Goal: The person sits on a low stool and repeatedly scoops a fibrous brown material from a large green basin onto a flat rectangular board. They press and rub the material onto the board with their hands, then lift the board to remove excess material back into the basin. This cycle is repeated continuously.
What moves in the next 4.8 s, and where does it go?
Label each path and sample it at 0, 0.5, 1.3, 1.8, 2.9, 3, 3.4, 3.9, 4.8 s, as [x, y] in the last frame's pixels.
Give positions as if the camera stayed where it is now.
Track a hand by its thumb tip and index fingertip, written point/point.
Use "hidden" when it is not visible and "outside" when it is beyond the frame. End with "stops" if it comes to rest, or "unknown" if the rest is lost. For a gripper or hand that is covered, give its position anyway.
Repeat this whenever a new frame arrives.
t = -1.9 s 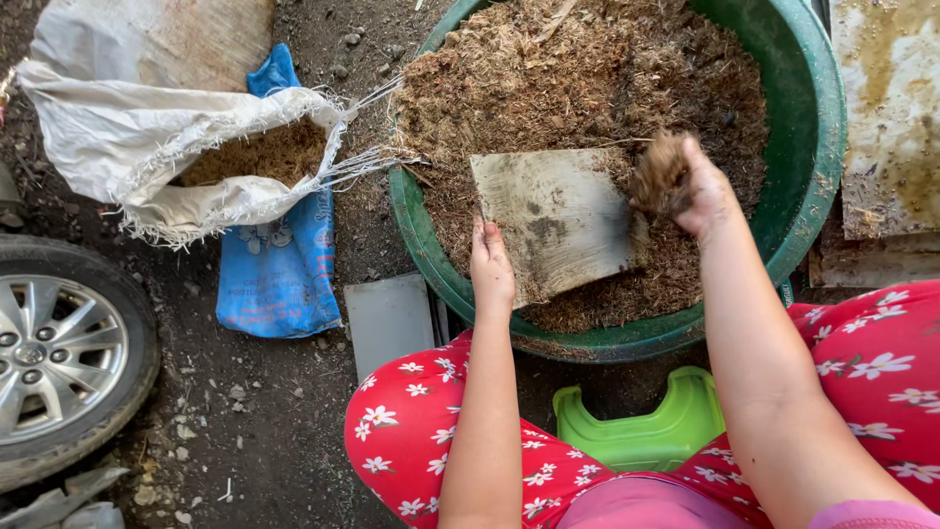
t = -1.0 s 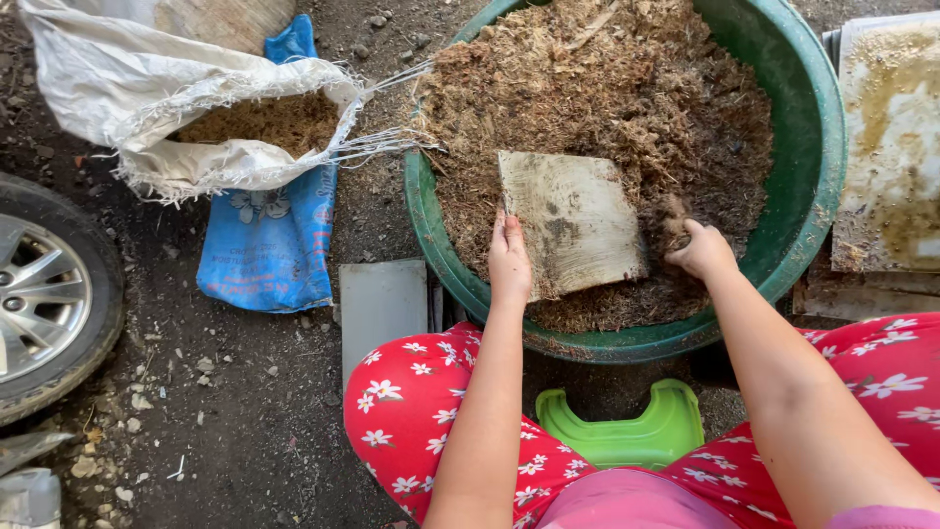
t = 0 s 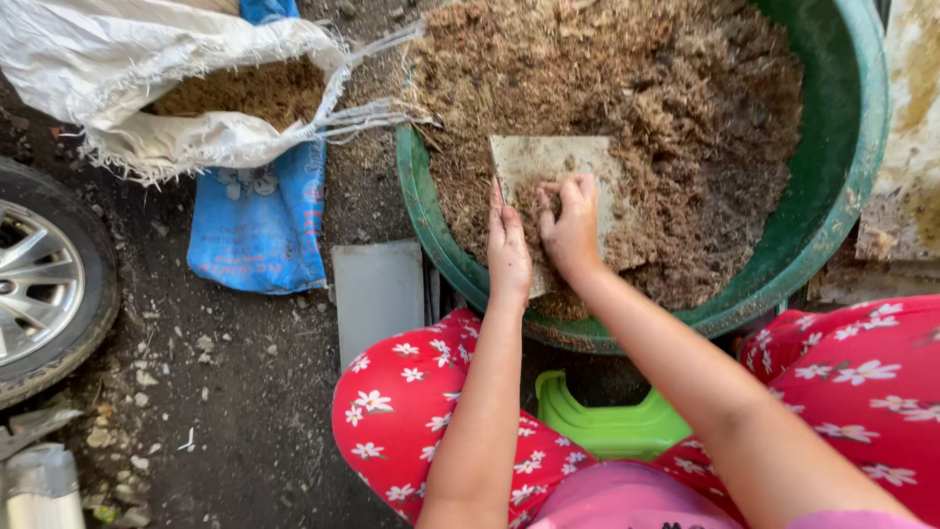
flat rectangular metal sheet: [558, 209] [549, 210] [550, 205] [537, 207] [546, 208] [550, 208] [563, 206] stops
handful of brown fibrous material: [558, 203] [598, 188] [529, 135] [542, 112] [587, 229] [555, 220] [494, 210] [527, 260] [575, 269]
left hand: [507, 204]/[496, 180] [506, 207]/[488, 179] [500, 202]/[475, 172] [499, 201]/[476, 174] [456, 215]/[452, 193] [460, 215]/[456, 188] [457, 215]/[464, 193] [482, 221]/[475, 197] [489, 211]/[488, 197]
right hand: [556, 187]/[559, 187] [566, 186]/[566, 193] [527, 131]/[534, 134] [526, 102]/[532, 99] [588, 223]/[589, 223] [552, 215]/[556, 208] [477, 223]/[483, 214] [521, 269]/[516, 254] [558, 279]/[555, 269]

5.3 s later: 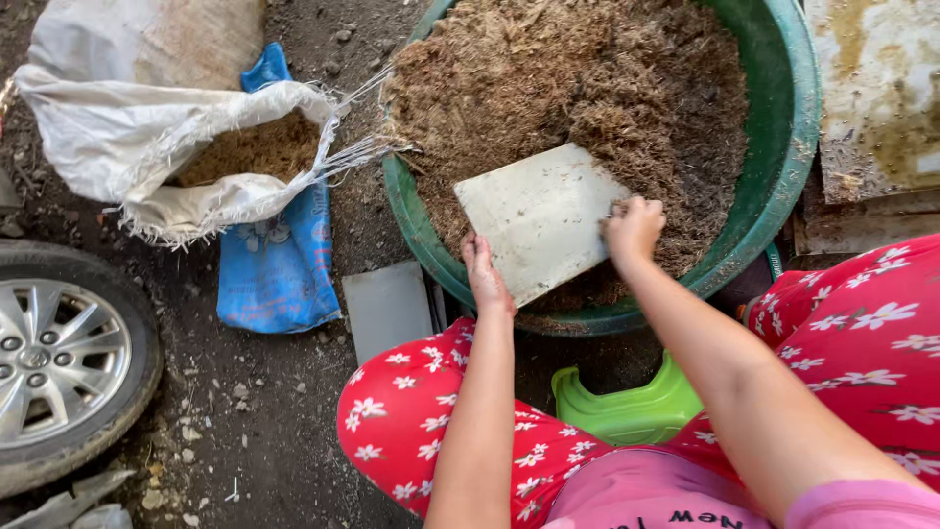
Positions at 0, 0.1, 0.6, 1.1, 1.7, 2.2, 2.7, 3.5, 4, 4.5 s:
flat rectangular metal sheet: [543, 220] [548, 224] [551, 237] [558, 236] [563, 235] [572, 221] [558, 222] [547, 239] [500, 231] [529, 231]
handful of brown fibrous material: [620, 219] [559, 232] [520, 194] [675, 123] [597, 115] [531, 109] [524, 226] [619, 150] [670, 198] [532, 230]
left hand: [476, 233]/[473, 224] [473, 239]/[473, 230] [476, 255]/[472, 247] [491, 257]/[478, 251] [508, 255]/[498, 250] [506, 238]/[502, 231] [494, 240]/[484, 231] [486, 262]/[468, 256] [421, 270]/[407, 266] [453, 255]/[443, 248]
right hand: [622, 199]/[618, 202] [559, 235]/[545, 232] [501, 198]/[507, 174] [658, 169]/[637, 150] [503, 169]/[469, 119] [543, 125]/[534, 80] [504, 238]/[497, 210] [596, 152]/[593, 136] [641, 210]/[649, 179] [518, 245]/[519, 214]

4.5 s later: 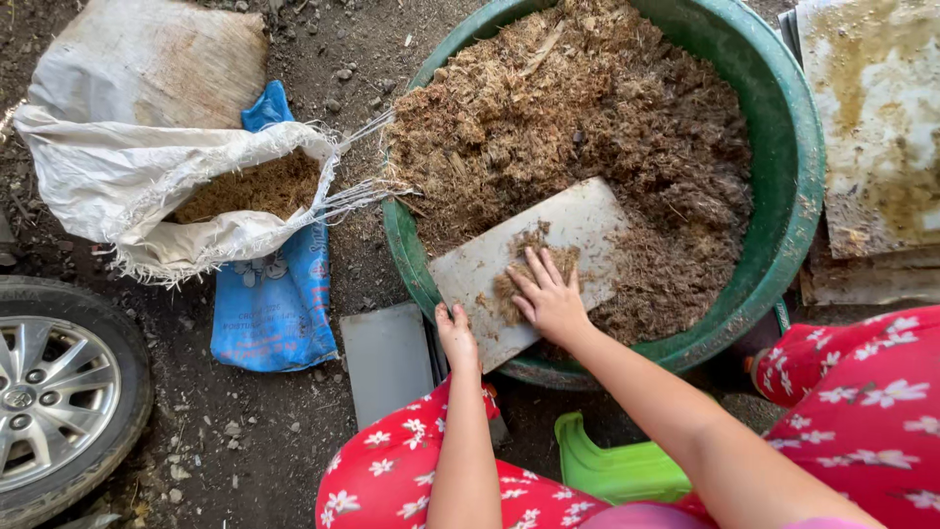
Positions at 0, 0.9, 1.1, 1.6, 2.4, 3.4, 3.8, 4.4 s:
flat rectangular metal sheet: [532, 272] [535, 282] [541, 278] [551, 266] [552, 248] [519, 203] [503, 211] [507, 249]
handful of brown fibrous material: [535, 270] [522, 288] [522, 288] [572, 227] [546, 271] [570, 292] [568, 293] [640, 237]
left hand: [454, 297]/[445, 288] [459, 313]/[454, 309] [464, 304]/[455, 303] [455, 295]/[461, 281] [486, 259]/[488, 252] [433, 206]/[434, 193] [425, 198]/[399, 197] [458, 283]/[428, 242]
right hand: [521, 288]/[522, 257] [613, 222]/[618, 199] [616, 255]/[634, 235] [549, 207]/[570, 185] [526, 274]/[532, 244] [544, 342]/[533, 286] [548, 344]/[539, 298] [619, 234]/[627, 203]

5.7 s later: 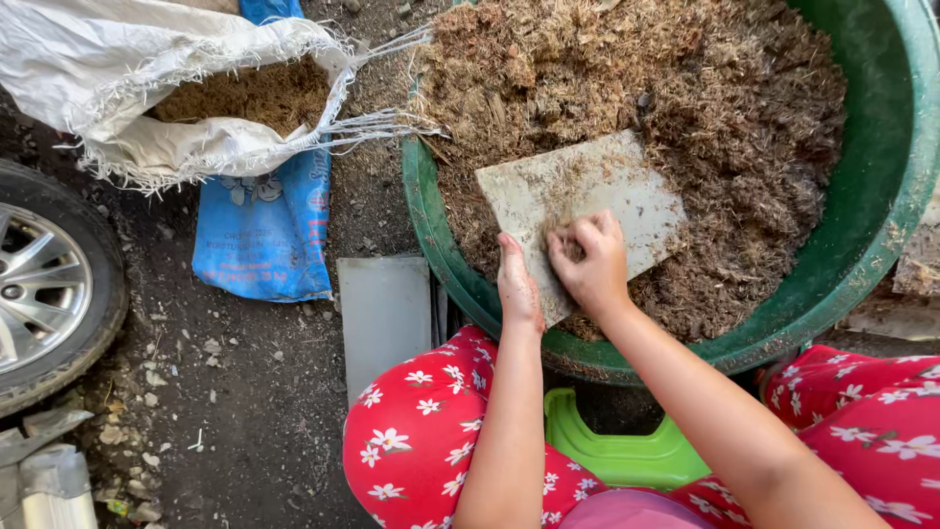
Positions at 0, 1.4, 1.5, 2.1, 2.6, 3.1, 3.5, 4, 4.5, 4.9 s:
flat rectangular metal sheet: [582, 220] [578, 221] [577, 220] [584, 220] [583, 221] [564, 238] [586, 219] [594, 209] [594, 201] [584, 212]
handful of brown fibrous material: [573, 245] [639, 145] [625, 158] [562, 198] [535, 222] [657, 169] [647, 238] [541, 200] [571, 281] [726, 222]
left hand: [498, 237]/[516, 222] [531, 224]/[520, 204] [527, 222]/[516, 200] [528, 229]/[518, 204] [529, 235]/[511, 216] [505, 265]/[496, 255] [506, 240]/[509, 226] [510, 219]/[526, 197] [509, 212]/[524, 192] [526, 215]/[525, 209]
right hand: [554, 244]/[566, 243] [627, 124]/[639, 133] [604, 149]/[615, 166] [542, 192]/[553, 188] [514, 228]/[529, 218] [646, 164]/[654, 168] [634, 227]/[648, 235] [519, 205]/[531, 201] [555, 284]/[568, 277] [714, 200]/[713, 214]

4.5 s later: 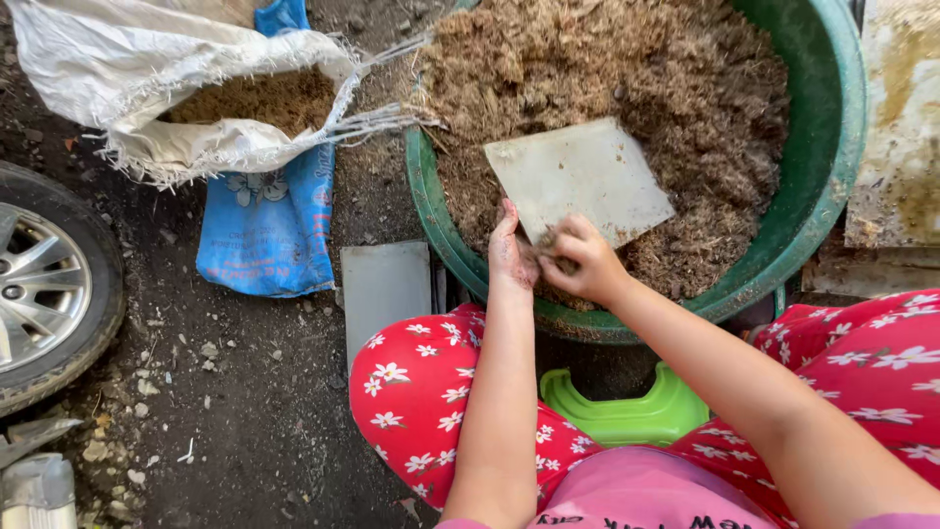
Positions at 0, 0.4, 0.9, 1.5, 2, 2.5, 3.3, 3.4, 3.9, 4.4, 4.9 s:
flat rectangular metal sheet: [579, 188] [570, 201] [591, 249] [588, 269] [582, 265] [589, 241] [600, 230] [605, 230] [605, 220] [600, 211] [579, 214]
handful of brown fibrous material: [561, 257] [699, 207] [563, 239] [571, 234] [688, 201] [613, 247] [522, 188] [518, 194] [545, 226] [571, 218] [674, 193]
left hand: [503, 200]/[515, 184] [518, 205]/[517, 202] [511, 261]/[508, 260] [503, 278]/[499, 277] [489, 274]/[496, 276] [493, 246]/[506, 245] [509, 226]/[520, 230] [519, 226]/[526, 234] [502, 220]/[528, 207] [500, 203]/[524, 195] [509, 204]/[515, 208]
right hand: [547, 260]/[559, 253] [686, 186]/[686, 200] [557, 249]/[562, 235] [570, 248]/[567, 237] [670, 210]/[671, 185] [601, 261]/[607, 234] [518, 189]/[512, 174] [510, 196]/[502, 177] [544, 246]/[534, 232] [559, 228]/[559, 214] [646, 208]/[665, 193]

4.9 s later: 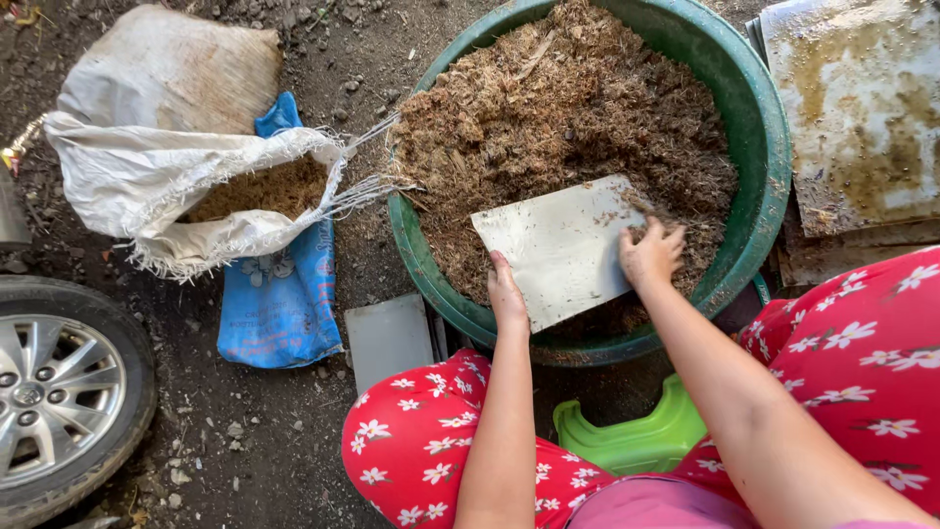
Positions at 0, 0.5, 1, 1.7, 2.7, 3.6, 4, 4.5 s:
flat rectangular metal sheet: [561, 250] [565, 268] [482, 206] [320, 188] [384, 387] [413, 314] stops
handful of brown fibrous material: [643, 217] [629, 201] hidden hidden hidden hidden hidden hidden
left hand: [491, 251]/[501, 253] [499, 270]/[508, 279] [429, 221]/[418, 215] [230, 204]/[224, 196] [370, 469]/[383, 465] [412, 165]/[363, 124] [448, 210]/[413, 168] [450, 219]/[419, 176]
right hand: [620, 235]/[635, 218] [588, 212]/[583, 195] [628, 211]/[616, 190] [619, 134]/[612, 105] [652, 133]/[652, 101] outside outside [915, 190]/[892, 199]

